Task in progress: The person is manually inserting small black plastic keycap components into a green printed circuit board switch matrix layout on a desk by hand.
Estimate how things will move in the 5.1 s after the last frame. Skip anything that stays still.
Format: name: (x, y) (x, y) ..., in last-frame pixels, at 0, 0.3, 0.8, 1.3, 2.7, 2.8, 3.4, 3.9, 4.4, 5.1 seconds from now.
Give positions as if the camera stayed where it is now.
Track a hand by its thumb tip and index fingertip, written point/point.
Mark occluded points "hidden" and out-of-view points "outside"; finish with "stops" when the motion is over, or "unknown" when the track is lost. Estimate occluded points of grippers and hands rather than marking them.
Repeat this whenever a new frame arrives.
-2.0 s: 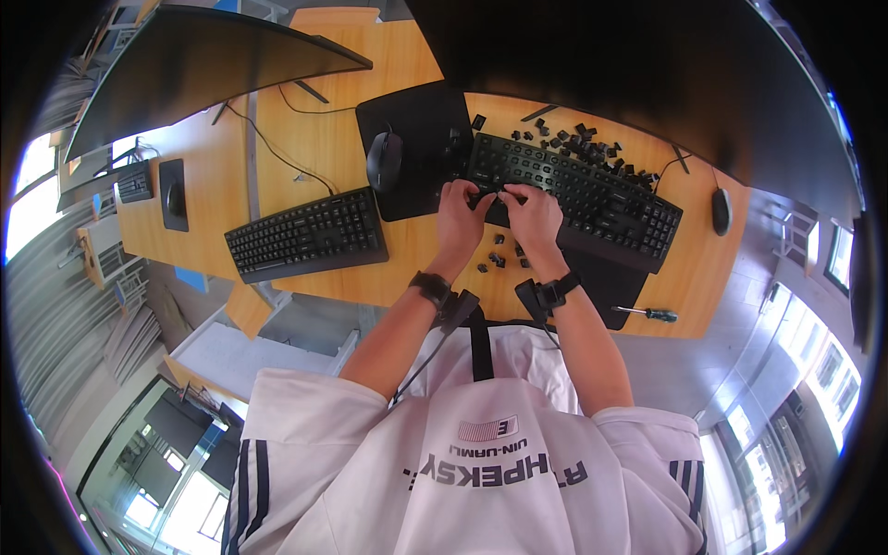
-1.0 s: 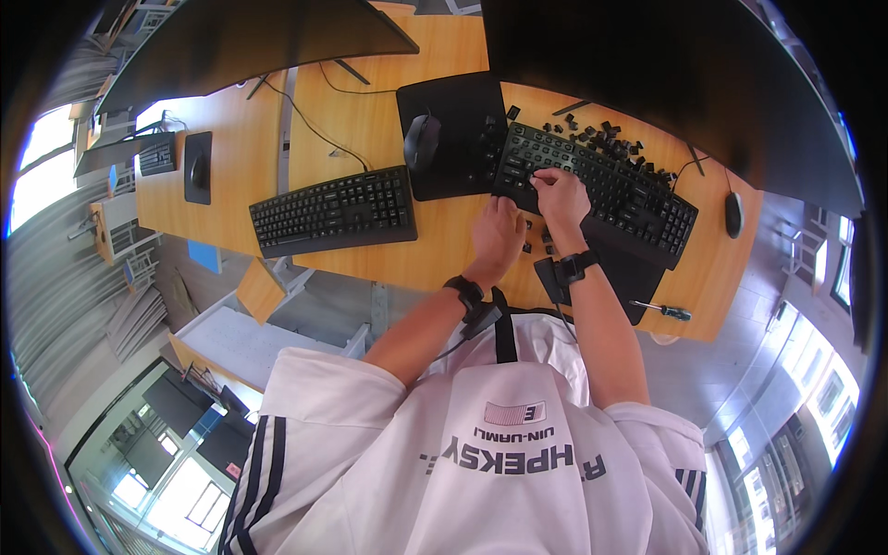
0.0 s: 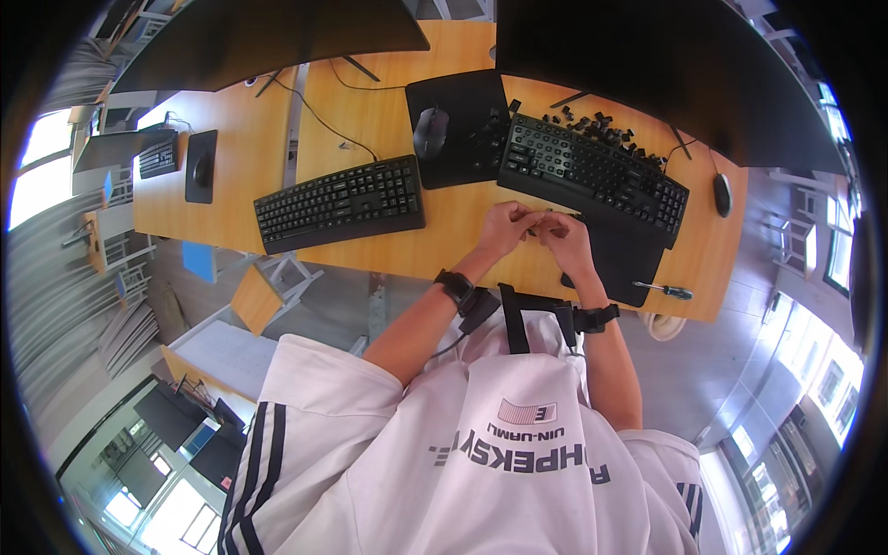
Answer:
small black keycap: hidden hidden hidden hidden (529, 230) (531, 232) (542, 239) (524, 242) (525, 229) (556, 220)
left hand: (540, 215)/(536, 219) (535, 215)/(531, 227) (535, 220)/(539, 223) (527, 225)/(527, 225) (520, 234)/(511, 239) (526, 236)/(515, 241) (527, 232)/(520, 243) (528, 237)/(525, 238) (529, 228)/(524, 228) (542, 222)/(546, 212)
right hand: (539, 231)/(538, 217) (533, 233)/(534, 221) (539, 233)/(543, 221) (540, 232)/(549, 223) (534, 236)/(540, 228) (539, 239)/(545, 232) (541, 245)/(551, 237) (525, 248)/(532, 239) (531, 236)/(533, 224) (560, 222)/(565, 209)

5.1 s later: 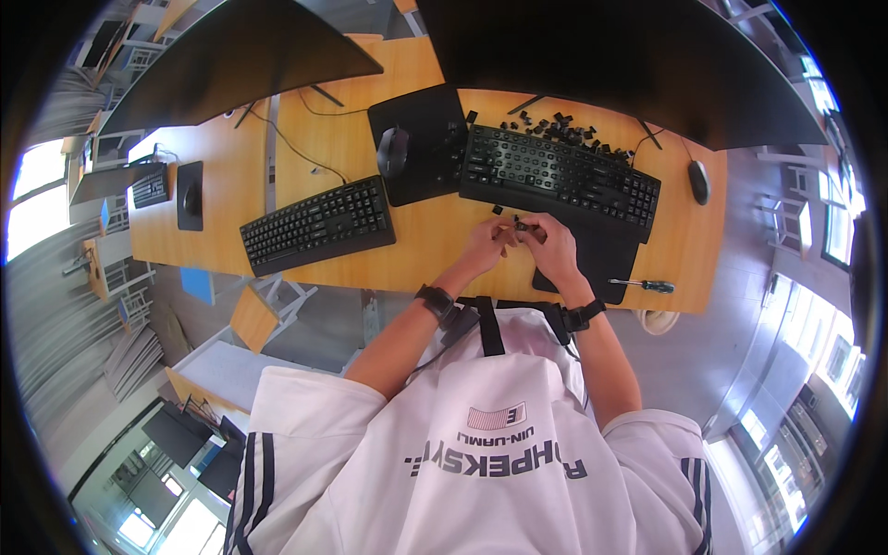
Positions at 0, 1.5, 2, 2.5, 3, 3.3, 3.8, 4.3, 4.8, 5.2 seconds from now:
small black keycap: (520, 226) (505, 182) (510, 182) hidden hidden hidden hidden hidden hidden hidden
small black keycap: hidden hidden hidden hidden hidden (529, 225) (530, 239) (518, 247) stops
left hand: (508, 229)/(512, 219) (506, 180)/(499, 185) (505, 182)/(498, 184) (480, 234)/(477, 228) (499, 233)/(495, 224) (490, 230)/(487, 226) (524, 238)/(522, 237) (514, 251)/(517, 247) (507, 254)/(510, 250) (510, 262)/(508, 255)
right hand: (523, 229)/(527, 215) (516, 184)/(515, 182) (518, 180)/(523, 184) (533, 236)/(533, 229) (532, 234)/(534, 224) (533, 230)/(535, 221) (531, 249)/(536, 236) (519, 255)/(518, 238) (519, 256)/(517, 241) (525, 253)/(514, 241)

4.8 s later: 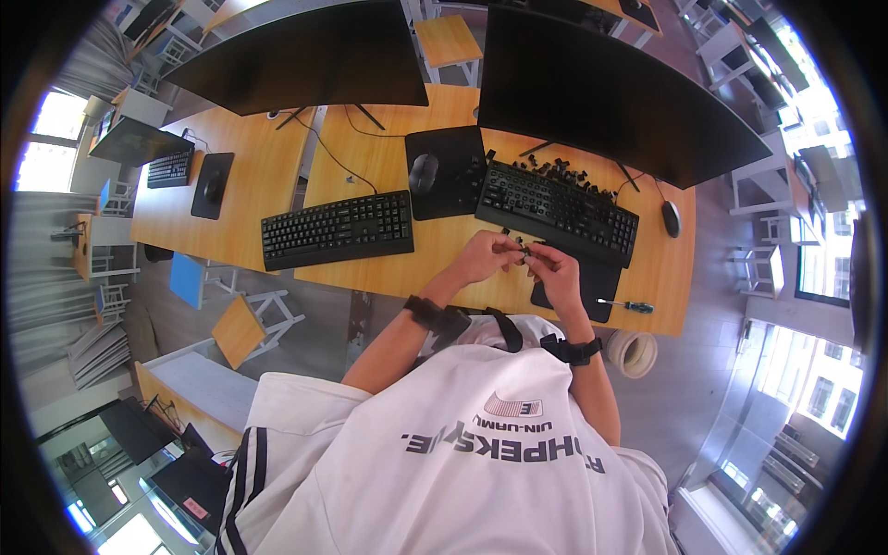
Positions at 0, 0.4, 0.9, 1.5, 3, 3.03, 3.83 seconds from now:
left hand: (521, 254)/(521, 253) (523, 261)/(519, 257) (519, 260)/(518, 251) (518, 257)/(518, 249) (519, 262)/(519, 251) (520, 262)/(520, 251) (496, 275)/(491, 264)
right hand: (529, 258)/(527, 247) (534, 256)/(525, 246) (531, 255)/(527, 250) (528, 259)/(526, 251) (531, 261)/(529, 253) (531, 261)/(529, 254) (528, 277)/(528, 274)

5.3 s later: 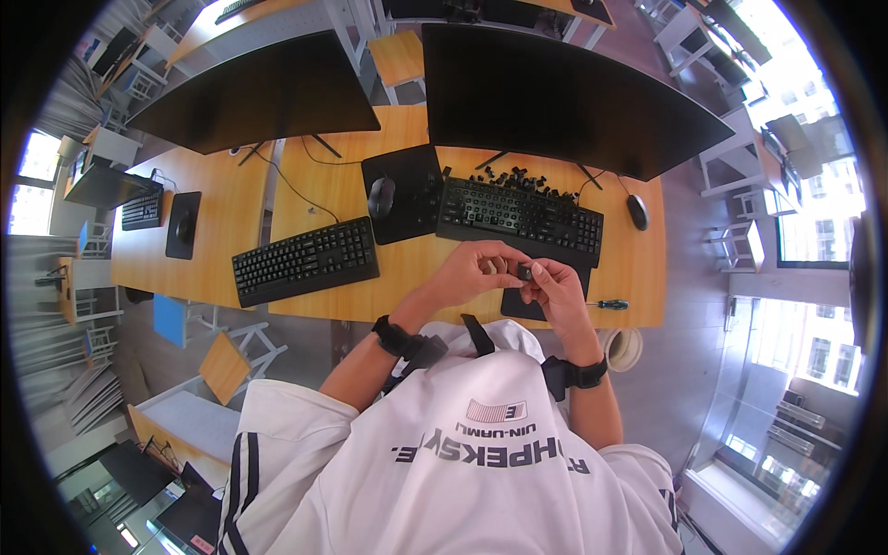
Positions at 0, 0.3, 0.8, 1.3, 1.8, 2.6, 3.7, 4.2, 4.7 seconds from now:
black keycap with white logo: (524, 272) (509, 284) (483, 294) (499, 283) (506, 279) (524, 276) stops
small black keycap: hidden hidden hidden hidden hidden hidden (414, 229) (429, 246) (448, 267)
left hand: (517, 282)/(525, 261) (503, 291)/(511, 273) (486, 299)/(489, 284) (496, 289)/(495, 275) (500, 286)/(493, 278) (455, 297)/(449, 292) (423, 235)/(411, 225) (432, 248)/(429, 242) (453, 268)/(449, 260)
right hand: (534, 263)/(522, 269) (522, 271)/(509, 276) (500, 286)/(493, 282) (506, 278)/(505, 278) (509, 277)/(505, 275) (522, 266)/(521, 269) (534, 273)/(531, 273) stops

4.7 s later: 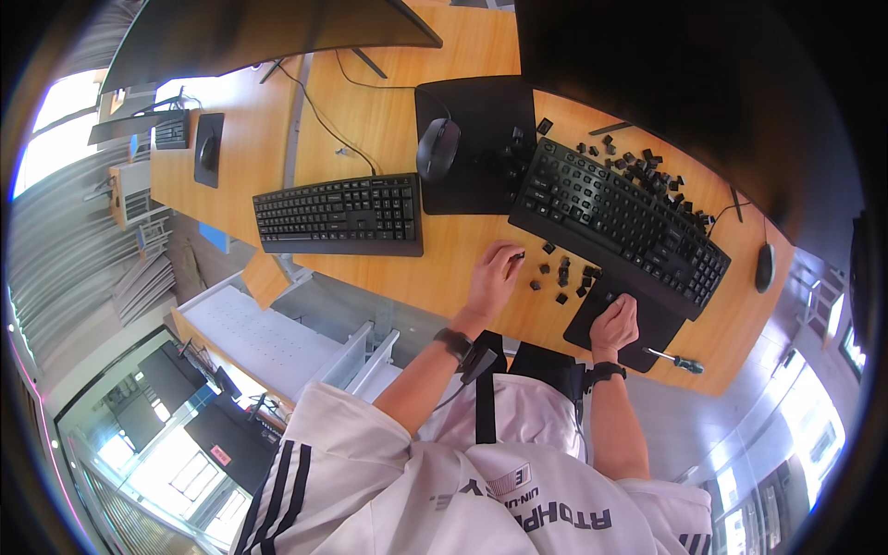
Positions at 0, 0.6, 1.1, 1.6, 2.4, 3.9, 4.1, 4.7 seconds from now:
small black keycap: (516, 257) (521, 257) (508, 265) (564, 254) (568, 212) (572, 201) stops
left hand: (522, 259)/(520, 248) (523, 259)/(522, 250) (514, 274)/(512, 255) (558, 264)/(564, 240) (554, 219)/(559, 205) (557, 211)/(560, 199) (562, 208)/(563, 197) (570, 209)/(567, 199)
right hand: (622, 297)/(621, 296) (622, 297)/(620, 295) (633, 293)/(630, 289) (567, 259)/(565, 254) (583, 218)/(584, 213) (582, 203)/(579, 198) (579, 201)/(576, 199) (584, 201)/(583, 201)

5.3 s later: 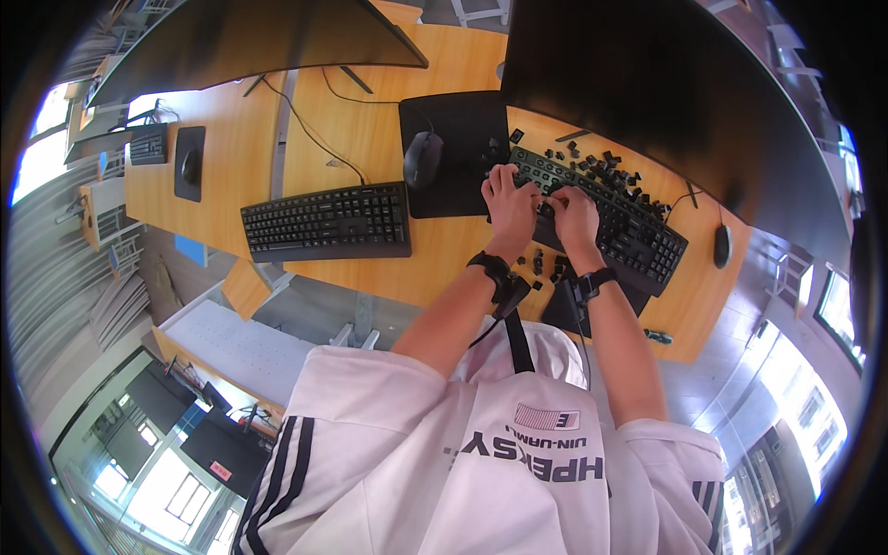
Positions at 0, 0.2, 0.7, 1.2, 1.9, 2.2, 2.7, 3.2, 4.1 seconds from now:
small black keycap: hidden hidden hidden hidden (540, 271) (537, 272) (538, 271) (532, 267) (521, 272)
left hand: (536, 196)/(535, 192) (532, 198)/(533, 191) (505, 255)/(506, 243) (518, 273)/(512, 261) (523, 272)/(517, 264) (522, 271)/(517, 263) (520, 267)/(516, 261) (518, 259)/(511, 256) (515, 273)/(514, 275)
right hand: (554, 196)/(558, 197) (555, 195)/(557, 196) (587, 264)/(585, 258) (551, 293)/(554, 286) (536, 273)/(549, 271) (534, 274)/(545, 271) (533, 271)/(545, 270) (529, 269)/(541, 266) (524, 282)/(529, 269)

